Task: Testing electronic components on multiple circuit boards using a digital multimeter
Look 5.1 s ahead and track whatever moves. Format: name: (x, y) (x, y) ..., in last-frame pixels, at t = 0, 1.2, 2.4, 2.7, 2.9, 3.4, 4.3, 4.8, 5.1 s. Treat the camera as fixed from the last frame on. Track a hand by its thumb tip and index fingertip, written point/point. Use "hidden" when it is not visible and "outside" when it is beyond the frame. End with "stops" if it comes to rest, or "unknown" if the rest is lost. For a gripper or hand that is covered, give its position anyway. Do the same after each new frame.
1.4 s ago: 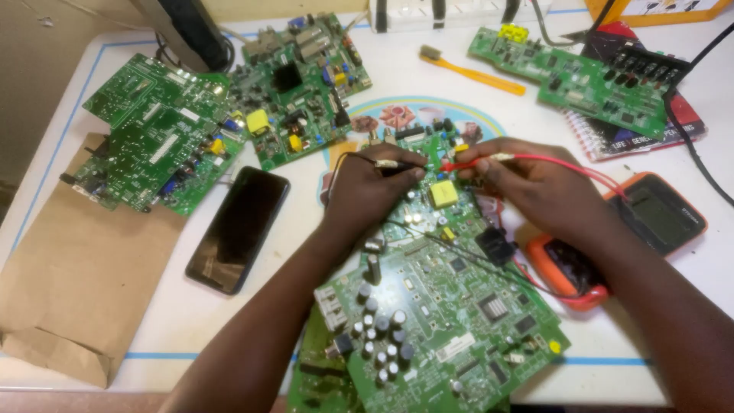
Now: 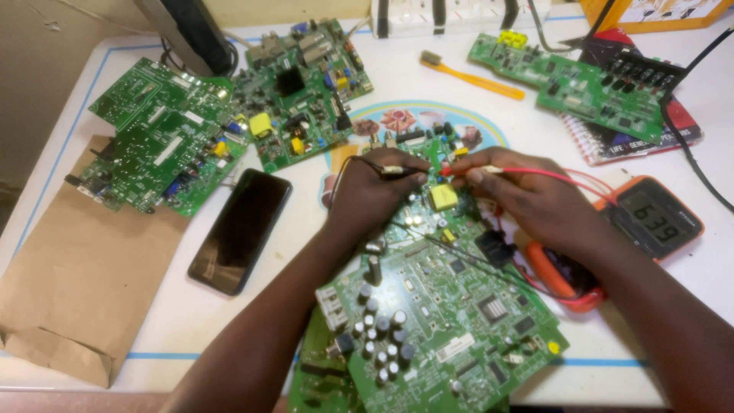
red multimeter probe: (468, 171) (497, 161) (497, 162) (496, 162) (494, 164) (549, 160) (538, 189) (502, 164) (497, 172)
black multimeter probe: (407, 171) (422, 184) (433, 166) stops
left hand: (427, 176)/(431, 168) (444, 188)/(453, 180) (451, 176)/(452, 179) (451, 170)/(453, 183) (452, 172)/(454, 183) (451, 169)/(454, 180) (450, 170)/(453, 179) (450, 170)/(456, 178) (452, 173)/(455, 166)
right hand: (473, 171)/(450, 169) (499, 148)/(497, 180) (476, 173)/(479, 191) (476, 164)/(492, 197) (475, 167)/(486, 197) (528, 147)/(560, 189) (511, 196)/(556, 213) (488, 161)/(489, 192) (477, 182)/(476, 177)

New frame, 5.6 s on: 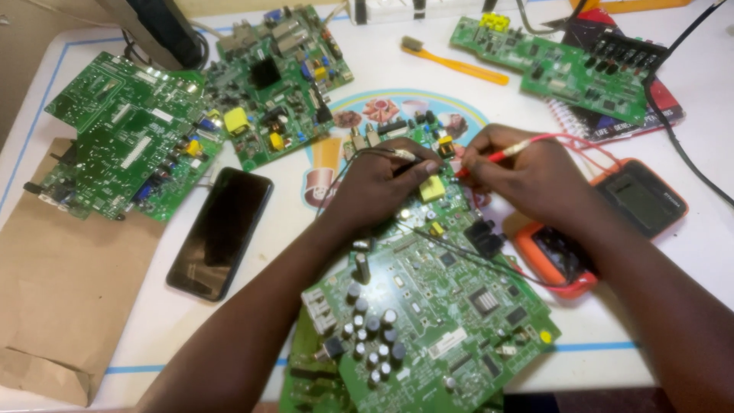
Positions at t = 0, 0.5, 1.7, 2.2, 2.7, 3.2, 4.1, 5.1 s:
red multimeter probe: (487, 161) (484, 157) (481, 157) (491, 167) (480, 175) (480, 174) (479, 172) (475, 168)
black multimeter probe: (417, 159) (419, 160) (418, 160) (400, 147) (426, 190) stops
left hand: (439, 161)/(440, 157) (440, 161)/(442, 159) (434, 161)/(442, 168) (422, 155)/(426, 161) (444, 194)/(444, 199) (443, 203)/(445, 202) stops
right hand: (468, 172)/(467, 176) (466, 167)/(463, 174) (470, 149)/(467, 187) (474, 159)/(477, 203) (462, 172)/(465, 192) (464, 173)/(472, 206) (467, 189)/(473, 201) (467, 176)/(471, 193)

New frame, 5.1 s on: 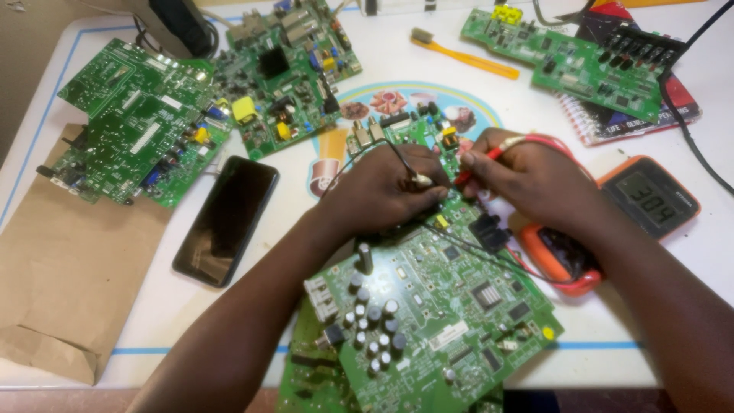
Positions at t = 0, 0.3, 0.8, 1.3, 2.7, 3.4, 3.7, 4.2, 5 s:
red multimeter probe: (482, 162) (481, 162) (482, 162) (482, 163) (486, 168) (495, 144) (485, 143) (440, 119) (448, 139)
black multimeter probe: (431, 185) (431, 185) (432, 184) (430, 183) (427, 175) (384, 121) (363, 125) (365, 128) (380, 134)
left hand: (451, 194)/(446, 194) (452, 193)/(447, 193) (455, 193)/(448, 191) (454, 191)/(447, 190) (446, 185)/(446, 186) (406, 126)/(410, 129) (380, 129)/(385, 128) (383, 130)/(390, 125) (397, 138)/(402, 131)
right hand: (474, 169)/(477, 187) (473, 164)/(475, 181) (473, 163)/(477, 182) (473, 172)/(477, 188) (470, 160)/(480, 202) (486, 139)/(482, 160) (474, 146)/(463, 150) (444, 128)/(436, 129) (444, 149)/(437, 137)

